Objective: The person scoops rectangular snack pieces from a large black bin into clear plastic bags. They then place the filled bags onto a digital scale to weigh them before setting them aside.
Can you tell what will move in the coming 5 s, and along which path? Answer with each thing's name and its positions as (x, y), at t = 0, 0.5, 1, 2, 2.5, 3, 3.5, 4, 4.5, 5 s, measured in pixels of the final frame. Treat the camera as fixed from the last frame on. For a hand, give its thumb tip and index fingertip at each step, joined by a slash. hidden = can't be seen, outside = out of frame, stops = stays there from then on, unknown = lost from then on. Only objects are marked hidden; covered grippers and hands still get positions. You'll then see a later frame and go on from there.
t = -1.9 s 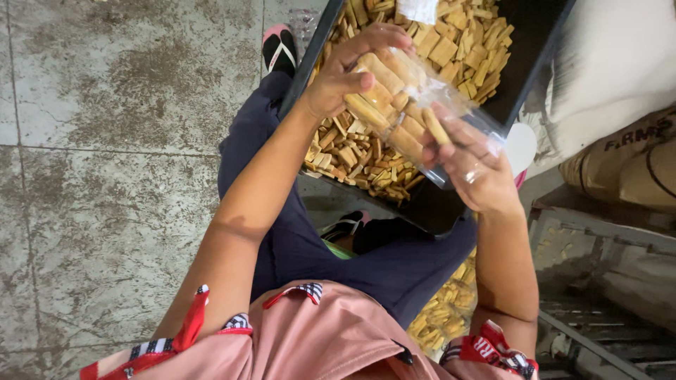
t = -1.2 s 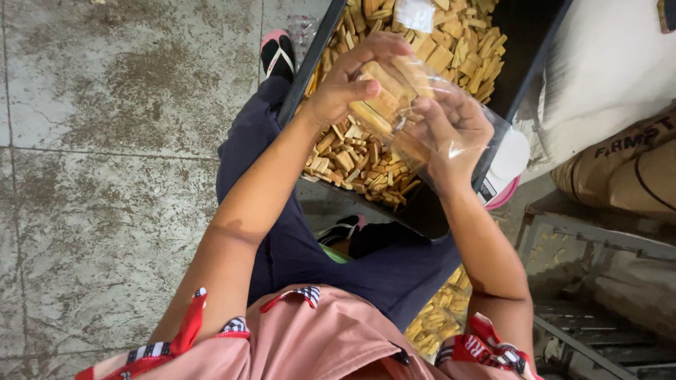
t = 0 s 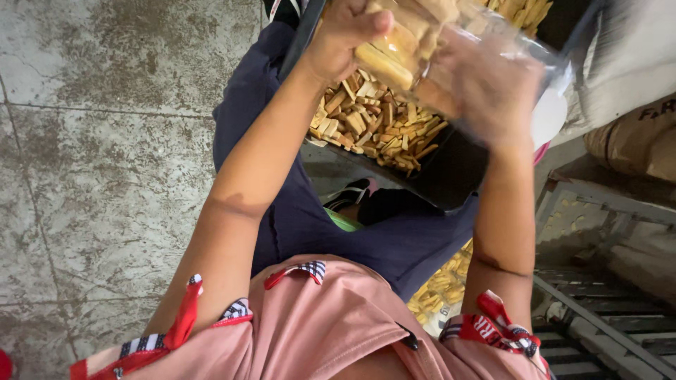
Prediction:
clear plastic bag of snack pieces: (438, 53) (431, 28) (422, 38) (429, 65) (431, 41) (438, 47) (435, 48) (429, 85) (434, 98) (437, 103)
left hand: (382, 20)/(385, 27) outside outside (401, 50)/(417, 25) outside outside outside (398, 6)/(449, 10) (402, 19)/(463, 2) (433, 80)/(466, 36)
right hand: (463, 40)/(451, 44) (379, 97)/(378, 79) (375, 115)/(382, 98) (447, 57)/(443, 58) (395, 98)/(392, 92) (344, 110)/(344, 97) (440, 119)/(440, 110) (453, 117)/(442, 88) (447, 122)/(443, 102) (433, 106)/(437, 109)

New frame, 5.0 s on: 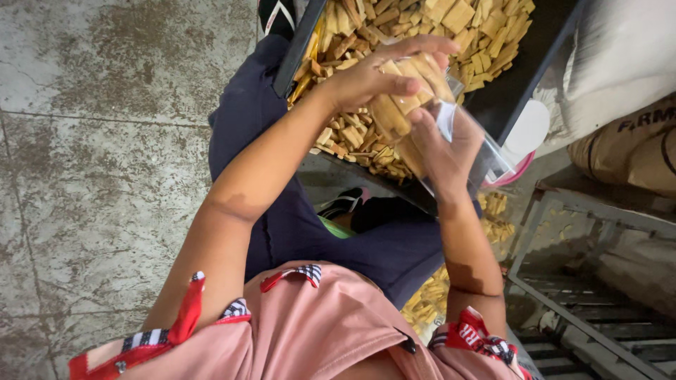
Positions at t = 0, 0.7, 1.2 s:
left hand: (420, 92)/(449, 53) (398, 32)/(419, 53) (417, 65)/(438, 74)
right hand: (421, 116)/(425, 120) (445, 125)/(447, 105) (449, 125)/(453, 108)

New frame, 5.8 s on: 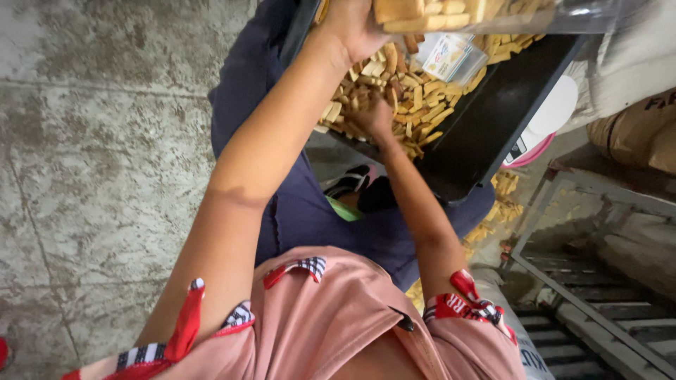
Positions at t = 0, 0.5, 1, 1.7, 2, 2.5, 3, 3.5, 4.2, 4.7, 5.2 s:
clear plastic bag of snack pieces: hidden (457, 20) (462, 55) (475, 89) (476, 87) (468, 83) (470, 29) (461, 29) stops
handful of snack pieces: hidden (358, 101) (530, 114) (481, 101) hidden hidden hidden hidden hidden hidden hidden
right hand: (346, 114)/(369, 96) (341, 112)/(354, 95) (540, 119)/(543, 90) (466, 140)/(462, 71) (486, 132)/(496, 54) (508, 101)/(513, 68) (373, 135)/(370, 123) (353, 137)/(358, 133) (354, 125)/(353, 113) (347, 127)/(354, 116) (352, 106)/(353, 96)

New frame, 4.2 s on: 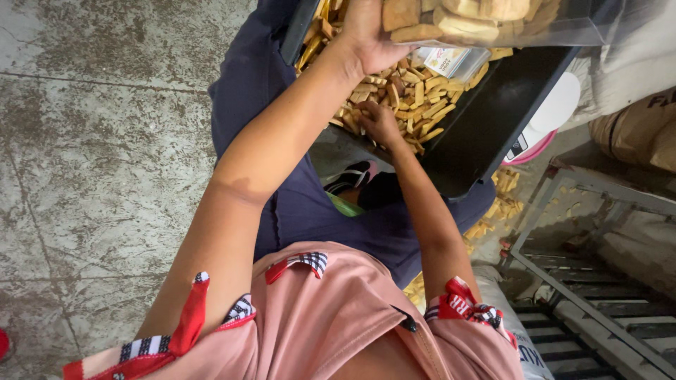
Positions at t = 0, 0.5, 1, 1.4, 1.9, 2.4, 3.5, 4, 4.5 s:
clear plastic bag of snack pieces: (470, 21) (473, 20) (473, 17) (475, 18) (475, 24) (476, 31) (476, 63) (478, 82) (584, 147)
left hand: outside outside outside outside outside outside (433, 11)/(473, 36) (421, 26)/(461, 56) (370, 137)/(377, 108)
right hand: (358, 117)/(358, 106) (351, 119)/(359, 108) (357, 98)/(359, 88) (391, 102)/(395, 99) (378, 107)/(388, 88) (412, 96)/(431, 92) (482, 118)/(510, 25) (569, 161)/(570, 162) (602, 156)/(606, 163)

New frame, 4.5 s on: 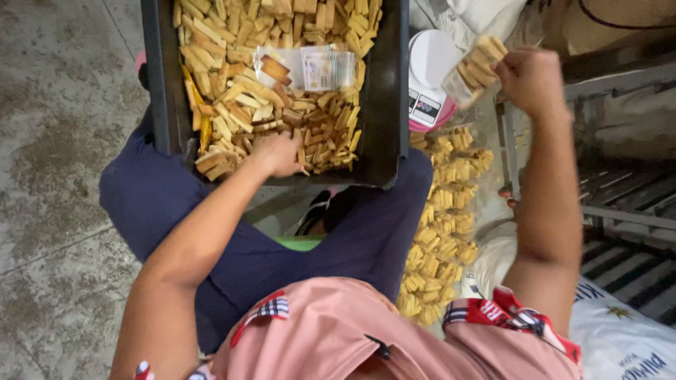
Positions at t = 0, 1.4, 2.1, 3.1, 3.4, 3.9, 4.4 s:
clear plastic bag of snack pieces: (475, 70) (444, 51) stops
left hand: (301, 167)/(295, 142) (329, 188)/(324, 169) (330, 187)/(324, 169) (331, 189)/(323, 173) (331, 188)/(322, 173) (331, 189)/(322, 174) (340, 221)/(353, 201)
right hand: (494, 67)/(504, 70) (472, 36)/(477, 30) (479, 60)/(470, 48) (466, 77)/(466, 67) (468, 79)/(477, 70) (473, 50)/(477, 47) (301, 146)/(299, 139)

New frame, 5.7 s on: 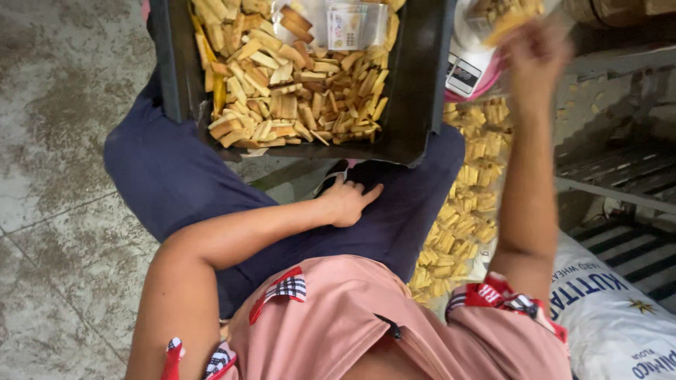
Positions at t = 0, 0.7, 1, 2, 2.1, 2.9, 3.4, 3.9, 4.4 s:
clear plastic bag of snack pieces: (499, 17) (499, 17) (502, 25) (520, 100) (531, 134) (558, 79) (557, 49) (558, 63) hidden
left hand: (358, 208)/(380, 186) (355, 209)/(378, 184) (356, 209)/(378, 184) (338, 200)/(343, 189) (319, 206)/(317, 200) (303, 204)/(304, 187) (319, 204)/(320, 188) (327, 206)/(324, 206) (345, 207)/(344, 198)
right hand: (513, 37)/(511, 33) (556, 56)/(559, 52) (544, 44)/(562, 34) (581, 121)/(580, 126) (577, 150)/(573, 155) (577, 78)/(577, 82) (546, 58)/(550, 53) (411, 67)/(412, 63) (362, 1)/outside

